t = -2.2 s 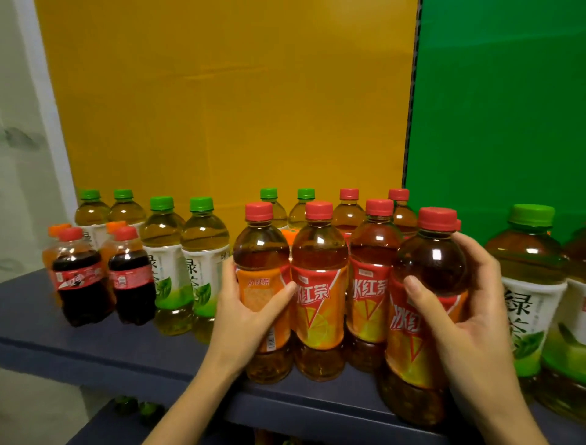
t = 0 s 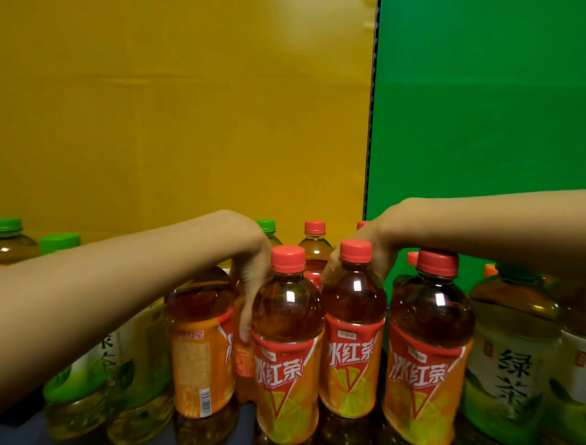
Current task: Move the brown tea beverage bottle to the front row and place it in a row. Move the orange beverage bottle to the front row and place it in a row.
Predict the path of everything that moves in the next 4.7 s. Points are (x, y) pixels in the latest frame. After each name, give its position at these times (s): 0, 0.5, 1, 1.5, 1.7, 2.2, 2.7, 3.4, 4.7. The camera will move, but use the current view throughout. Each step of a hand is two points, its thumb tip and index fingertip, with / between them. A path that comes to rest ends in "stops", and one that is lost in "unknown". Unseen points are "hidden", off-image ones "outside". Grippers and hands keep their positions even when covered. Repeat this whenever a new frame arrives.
small orange soda bottle: hidden hidden (266, 211) (310, 70) (416, 38) outside outside outside outside
small orange soda bottle: hidden hidden (371, 200) (445, 90) outside outside outside outside outside

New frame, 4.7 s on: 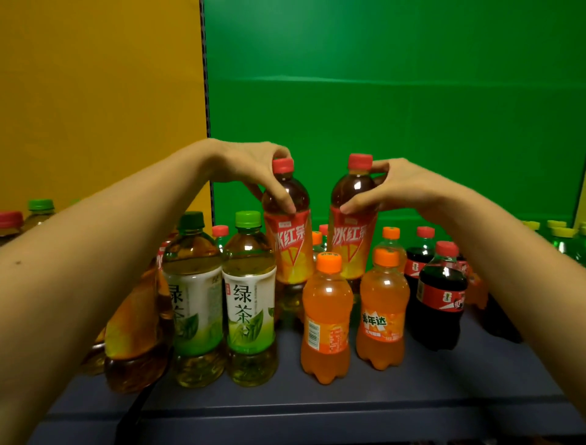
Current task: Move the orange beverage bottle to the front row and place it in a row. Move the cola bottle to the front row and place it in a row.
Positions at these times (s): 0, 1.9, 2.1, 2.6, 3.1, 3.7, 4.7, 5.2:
brown iced tea bottle with red cap: (288, 234) outside outside outside outside (2, 292) stops
brown iced tea bottle with red cap: (353, 229) outside outside (131, 313) (53, 297) (62, 299) stops
left hand: (292, 209)/(294, 180) outside outside outside outside outside outside outside
right hand: (342, 209)/(342, 181) outside outside outside outside/(59, 236) outside outside outside

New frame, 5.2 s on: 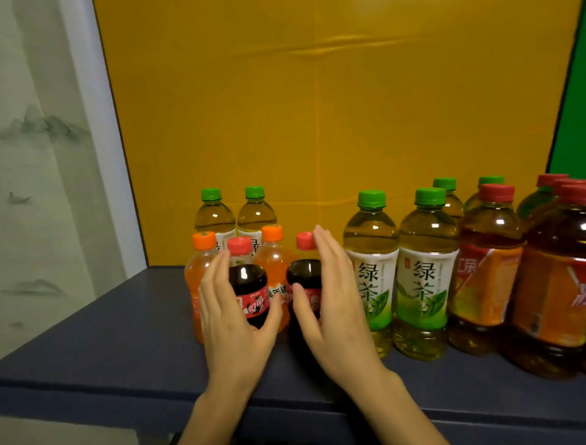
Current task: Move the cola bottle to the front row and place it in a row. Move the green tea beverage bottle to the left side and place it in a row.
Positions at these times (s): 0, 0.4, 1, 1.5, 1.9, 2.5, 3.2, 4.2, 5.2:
small cola bottle with red cap: (244, 292) (247, 292) (393, 297) outside outside outside outside outside hidden
small cola bottle with red cap: (306, 286) (306, 288) (497, 329) outside outside outside outside hidden hidden
left hand: (278, 289)/(227, 245) (279, 305)/(236, 252) (438, 307)/(377, 217) outside outside outside outside outside outside
right hand: (294, 280)/(315, 224) (273, 300)/(318, 237) (459, 345)/(519, 262) outside outside outside outside outside outside

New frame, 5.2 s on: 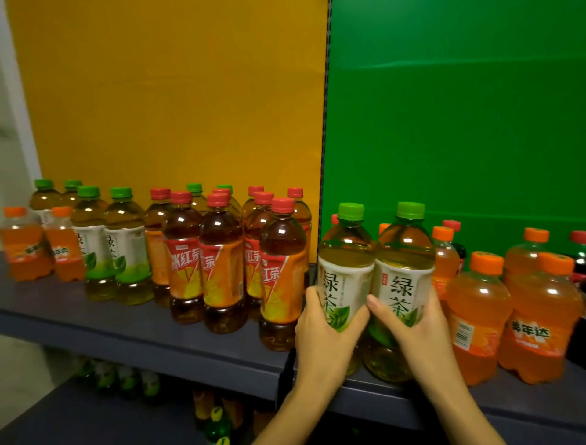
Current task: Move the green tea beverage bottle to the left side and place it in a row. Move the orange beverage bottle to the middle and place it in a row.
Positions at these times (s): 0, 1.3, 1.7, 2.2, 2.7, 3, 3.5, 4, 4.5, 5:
green tea bottle with green cap: (345, 289) outside outside outside outside outside outside outside outside hidden
green tea bottle with green cap: (401, 292) (40, 260) (39, 247) (61, 240) stops
small orange soda bottle: (23, 244) (23, 244) (23, 244) (23, 244) (23, 244) (27, 244) (6, 248) outside outside (134, 275)
small orange soda bottle: (66, 244) (66, 244) (66, 244) (66, 244) (66, 244) (64, 247) (71, 246) (31, 248) (56, 260) (258, 304)
left hand: (377, 308)/(342, 290) outside outside outside outside (37, 246)/(30, 224) (15, 248)/(11, 229) outside outside (127, 287)/(149, 246)
right hand: (368, 306)/(390, 267) outside/(47, 238) outside/(46, 232) (22, 243)/(81, 221) outside (21, 215)/(30, 189) (15, 240)/(48, 209) outside/(2, 214) outside/(17, 212) (197, 262)/(211, 244)

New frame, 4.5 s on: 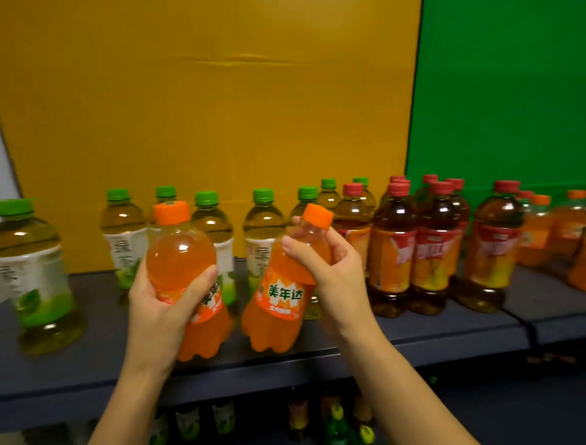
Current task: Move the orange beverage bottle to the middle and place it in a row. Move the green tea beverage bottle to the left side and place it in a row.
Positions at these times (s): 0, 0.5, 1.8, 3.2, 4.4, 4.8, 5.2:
small orange soda bottle: (187, 283) (459, 265) (521, 247) stops
small orange soda bottle: (288, 280) (521, 269) (541, 248) hidden hidden hidden hidden
green tea bottle with green cap: (329, 206) (329, 206) (329, 206) (329, 206) (326, 195) (302, 114) (231, 56)
green tea bottle with green cap: (363, 200) (363, 200) (363, 200) (363, 200) (355, 185) (333, 115) (311, 53)
left hand: (219, 289)/(192, 244) (499, 272)/(459, 236) (541, 245)/(511, 227) (359, 154)/(337, 137) (328, 185)/(321, 173) (318, 76)/(279, 64) outside
right hand: (282, 249)/(289, 224) (534, 238)/(540, 220) (564, 228)/(558, 210) (397, 159)/(383, 152) (353, 175)/(346, 163) (315, 76)/(328, 64) outside

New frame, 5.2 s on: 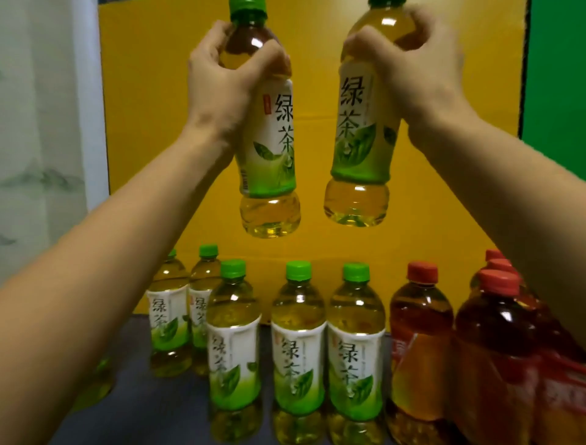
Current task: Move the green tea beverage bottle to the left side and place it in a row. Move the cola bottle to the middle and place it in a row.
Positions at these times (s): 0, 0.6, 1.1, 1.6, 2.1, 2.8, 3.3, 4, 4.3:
green tea bottle with green cap: (262, 119) (114, 365) (151, 380) (171, 365) (225, 400) hidden hidden hidden hidden
green tea bottle with green cap: (371, 106) (318, 377) (284, 387) (277, 368) hidden hidden hidden hidden hidden
left hand: (285, 53)/(268, 37) (189, 306)/(180, 262) (208, 320)/(195, 284) (219, 318)/(178, 261) (405, 297)/(385, 281) outside outside outside outside
right hand: (343, 32)/(371, 18) (290, 326)/(327, 273) (263, 333)/(315, 296) (263, 325)/(313, 277) outside/(578, 328) outside outside outside outside

